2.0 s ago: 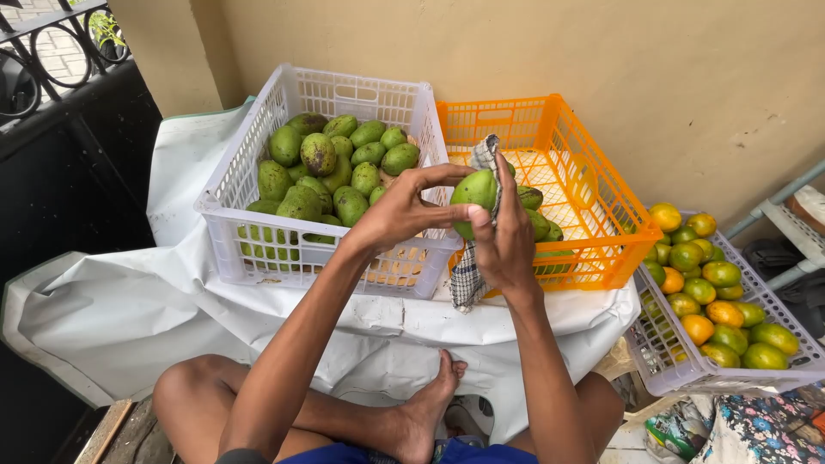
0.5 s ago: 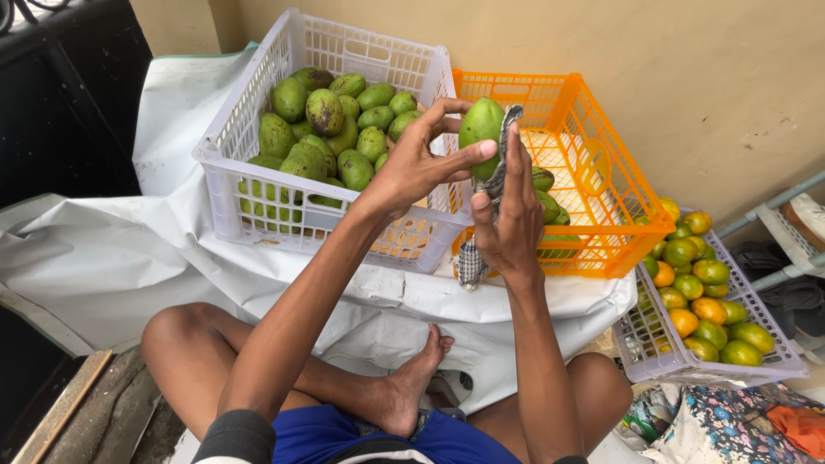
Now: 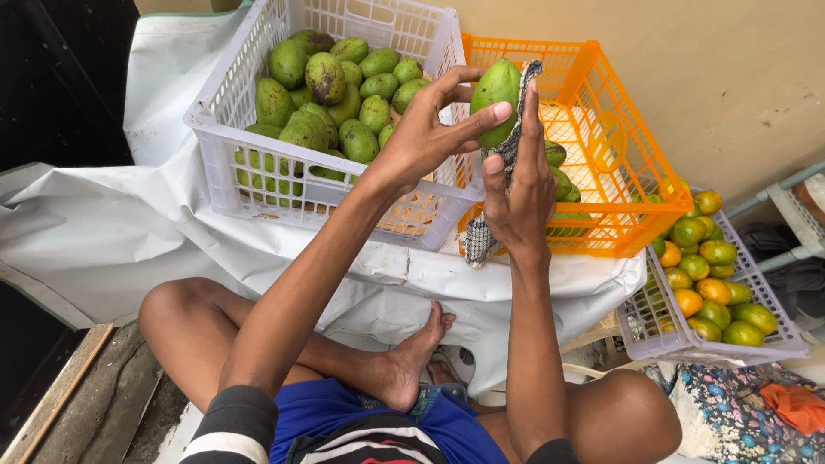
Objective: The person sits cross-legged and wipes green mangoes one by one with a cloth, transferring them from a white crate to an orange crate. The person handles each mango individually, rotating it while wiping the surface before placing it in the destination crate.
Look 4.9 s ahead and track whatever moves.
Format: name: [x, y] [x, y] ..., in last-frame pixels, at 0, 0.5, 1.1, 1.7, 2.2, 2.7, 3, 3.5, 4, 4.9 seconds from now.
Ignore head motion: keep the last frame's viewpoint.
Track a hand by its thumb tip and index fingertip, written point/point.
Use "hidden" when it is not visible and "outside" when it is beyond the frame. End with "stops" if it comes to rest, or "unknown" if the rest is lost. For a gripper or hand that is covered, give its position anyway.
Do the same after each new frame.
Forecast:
green mango: [496, 101] [496, 105] [495, 104] [495, 103] [494, 105] [507, 104] [502, 95] [506, 99] [511, 107] [518, 157]
checkered cloth: [504, 161] [501, 162] [502, 163] [502, 160] [501, 162] [497, 188] [498, 176] [505, 172] [511, 169] [505, 205]
left hand: [505, 110]/[499, 80] [507, 115]/[502, 83] [508, 115]/[504, 83] [506, 115]/[505, 81] [505, 117]/[504, 82] [513, 122]/[512, 82] [508, 107]/[496, 77] [513, 110]/[503, 71] [518, 124]/[510, 74] [521, 169]/[518, 118]
right hand: [495, 159]/[532, 91] [493, 165]/[533, 96] [485, 165]/[531, 97] [484, 166]/[532, 96] [486, 168]/[531, 96] [507, 137]/[545, 73] [517, 153]/[543, 83] [520, 182]/[549, 93] [518, 187]/[553, 101] [522, 180]/[549, 104]

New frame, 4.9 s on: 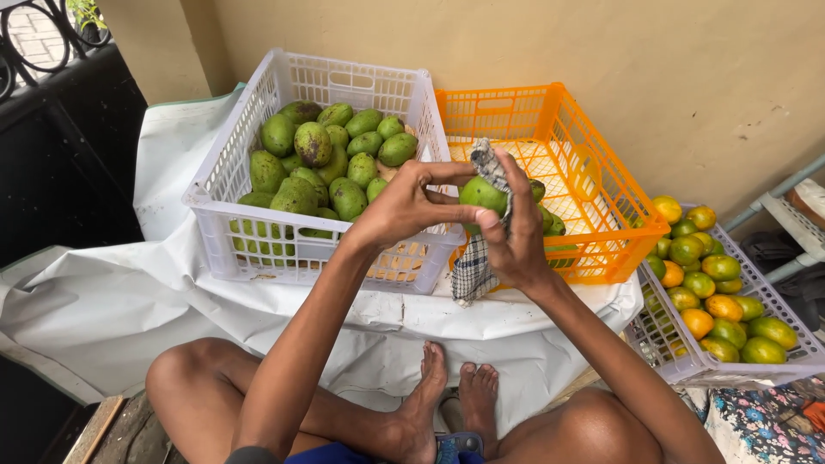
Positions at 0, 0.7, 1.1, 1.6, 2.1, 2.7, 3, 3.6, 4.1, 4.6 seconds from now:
green mango: [483, 201] [477, 161] [478, 180] [477, 183] [469, 167] [468, 160] [473, 154] [478, 168] [476, 179] [482, 183]
checkered cloth: [477, 246] [474, 233] [475, 243] [476, 246] [482, 220] [483, 215] [484, 217] [483, 217] [489, 218] [482, 237]
left hand: [486, 212]/[481, 165] [477, 163]/[478, 141] [479, 202]/[475, 150] [481, 203]/[467, 146] [479, 186]/[475, 151] [479, 184]/[457, 141] [476, 183]/[443, 149] [483, 191]/[467, 138] [489, 208]/[483, 148] [489, 207]/[490, 148]
right hand: [489, 222]/[505, 150] [495, 208]/[511, 134] [485, 221]/[496, 148] [482, 222]/[500, 150] [482, 225]/[492, 162] [491, 215]/[504, 154] [511, 194]/[520, 145] [494, 215]/[516, 145] [502, 219]/[543, 146] [504, 210]/[504, 146]

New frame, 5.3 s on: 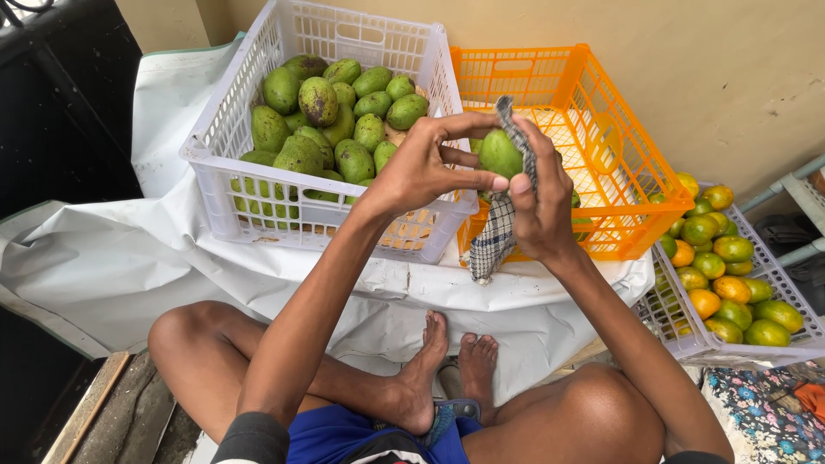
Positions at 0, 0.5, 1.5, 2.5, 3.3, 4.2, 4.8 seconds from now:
green mango: [501, 153] [504, 156] [502, 152] [488, 106] [485, 101] [485, 108] [496, 170]
checkered cloth: [498, 210] [501, 210] [502, 211] [500, 184] [489, 182] [484, 179] [506, 201]
left hand: [504, 186]/[507, 122] [507, 190]/[504, 137] [507, 180]/[484, 141] [489, 132]/[475, 92] [494, 137]/[473, 76] [479, 148]/[477, 74] [502, 204]/[505, 140]
right hand: [522, 177]/[523, 122] [530, 176]/[534, 122] [537, 160]/[527, 120] [487, 197]/[508, 134] [482, 204]/[511, 121] [492, 204]/[510, 126] [540, 178]/[536, 110]

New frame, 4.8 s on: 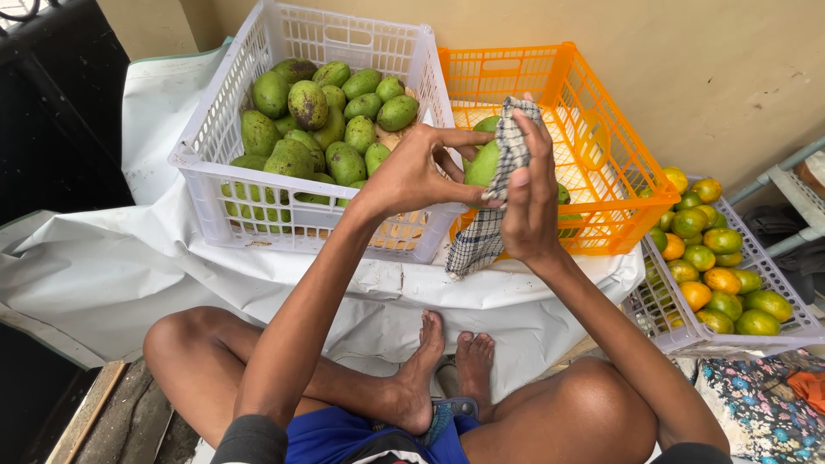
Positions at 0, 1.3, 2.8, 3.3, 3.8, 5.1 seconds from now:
green mango: [485, 168] [480, 115] [475, 99] [476, 114] [488, 136] [479, 110]
checkered cloth: [495, 198] [491, 187] [482, 177] [484, 187] [487, 199] [489, 183]
left hand: [492, 202]/[494, 138] [492, 149]/[473, 85] [485, 136]/[464, 81] [493, 147]/[456, 96] [494, 176]/[488, 106] [488, 147]/[469, 80]
right hand: [527, 175]/[522, 108] [494, 209]/[503, 128] [483, 201]/[510, 127] [504, 178]/[524, 110] [485, 198]/[523, 127] [494, 199]/[517, 127]

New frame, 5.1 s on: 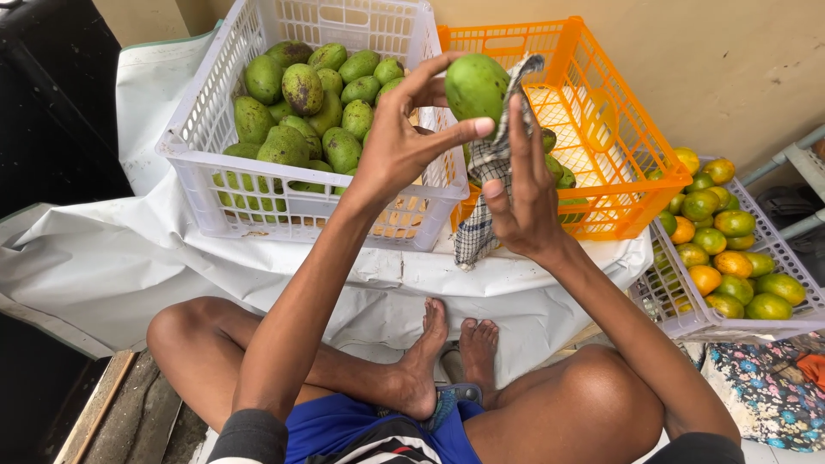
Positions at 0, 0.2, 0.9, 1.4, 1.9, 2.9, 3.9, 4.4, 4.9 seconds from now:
green mango: [477, 90] [476, 109] [478, 98] [468, 80] [493, 120] [502, 127] [492, 105] [487, 131] [508, 111]
checkered cloth: [489, 168] [490, 173] [488, 175] [488, 168] [485, 185] [493, 199] [493, 187] [495, 189] [504, 173]
left hand: [487, 129]/[467, 58] [493, 150]/[488, 77] [485, 126]/[466, 67] [477, 116]/[453, 45] [495, 152]/[487, 90] [498, 159]/[495, 93] [496, 139]/[489, 65] [497, 163]/[466, 113] [502, 135]/[506, 85]
right hand: [494, 184]/[518, 108] [485, 194]/[491, 123] [508, 141]/[528, 97] [474, 180]/[503, 115] [506, 167]/[531, 94] [524, 153]/[532, 87] [522, 153]/[537, 91] [525, 160]/[521, 103] [538, 163]/[557, 92]

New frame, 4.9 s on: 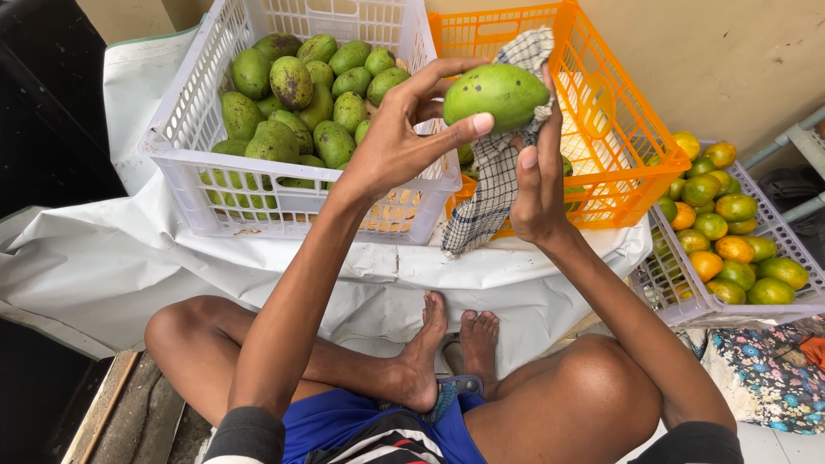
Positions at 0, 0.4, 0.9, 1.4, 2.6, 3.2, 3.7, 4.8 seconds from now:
green mango: [496, 98] [500, 113] [477, 88] [502, 135] [505, 153] [494, 112] [479, 123] [485, 167]
checkered cloth: [495, 162] [489, 172] [483, 170] [494, 193] [484, 201] [517, 180] [566, 175] [548, 193]
left hand: [490, 123]/[493, 70] [491, 142]/[497, 67] [477, 129]/[459, 73] [494, 168]/[503, 110] [501, 194]/[521, 122] [492, 154]/[489, 66] [485, 152]/[481, 91] [486, 184]/[499, 150]
right hand: [528, 151]/[548, 77] [501, 175]/[550, 93] [480, 197]/[494, 117] [542, 139]/[523, 81] [552, 93]/[480, 91] [583, 85]/[490, 136] [668, 91]/[633, 133] [610, 91]/[585, 144]

